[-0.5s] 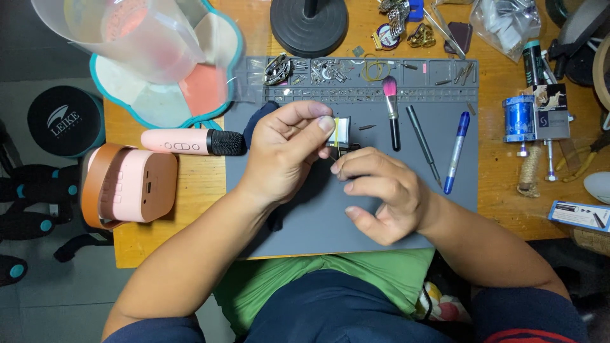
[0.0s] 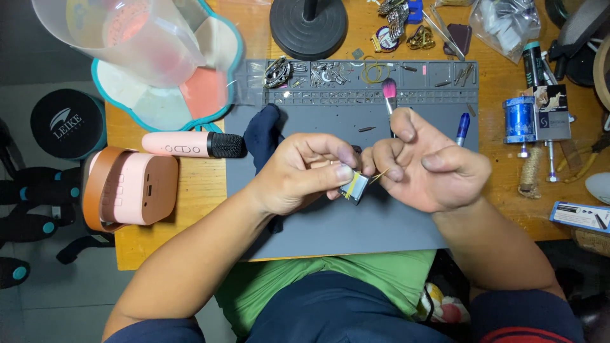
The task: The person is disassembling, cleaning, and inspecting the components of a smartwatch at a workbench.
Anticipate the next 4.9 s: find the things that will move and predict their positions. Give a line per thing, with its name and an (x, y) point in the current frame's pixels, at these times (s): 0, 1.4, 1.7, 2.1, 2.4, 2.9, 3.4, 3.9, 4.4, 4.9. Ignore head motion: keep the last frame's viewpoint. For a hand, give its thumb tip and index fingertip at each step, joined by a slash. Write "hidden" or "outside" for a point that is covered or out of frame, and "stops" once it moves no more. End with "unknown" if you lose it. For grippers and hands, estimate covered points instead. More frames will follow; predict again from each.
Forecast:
small square smartwatch body: (354, 186) (334, 129) (333, 132) (349, 141) (355, 142) (354, 144) (350, 139) (336, 123) (335, 124) (362, 168)
yellow rubber band: (363, 182) (332, 133) (332, 136) (353, 139) (355, 140) (354, 145) (349, 142) (335, 127) (334, 129) (361, 166)
left hand: (343, 174)/(351, 164) (322, 114)/(311, 103) (324, 117)/(315, 99) (346, 135)/(347, 116) (346, 144)/(357, 122) (347, 143)/(350, 126) (343, 141)/(344, 127) (325, 124)/(325, 105) (325, 121)/(329, 102) (351, 164)/(363, 157)
right hand: (432, 162)/(412, 138) (340, 196)/(342, 184) (335, 214)/(340, 191) (346, 161)/(350, 149) (360, 152)/(359, 155) (365, 158)/(367, 165) (353, 176)/(350, 181) (350, 169)/(358, 161) (345, 191)/(342, 175) (423, 146)/(392, 109)

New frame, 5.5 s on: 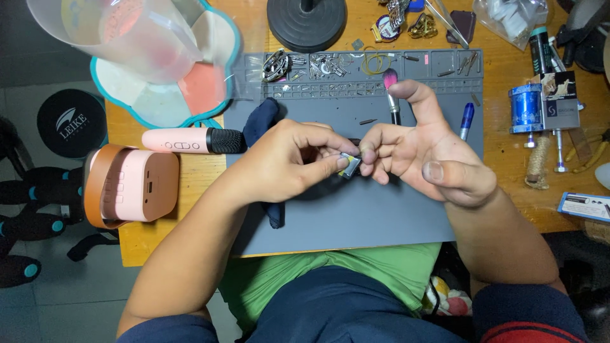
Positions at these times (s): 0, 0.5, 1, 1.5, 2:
small square smartwatch body: (348, 166) (345, 142) (346, 130) (341, 121) (357, 140)
yellow rubber band: (348, 162) (345, 141) (347, 130) (341, 122) (360, 140)
left hand: (339, 163)/(352, 158) (335, 145)/(346, 135) (333, 138)/(342, 121) (330, 127)/(337, 113) (350, 144)/(350, 123)
right hand: (427, 171)/(392, 82) (383, 195)/(373, 142) (363, 188)/(353, 157) (370, 185)/(383, 130) (365, 142)/(362, 126)

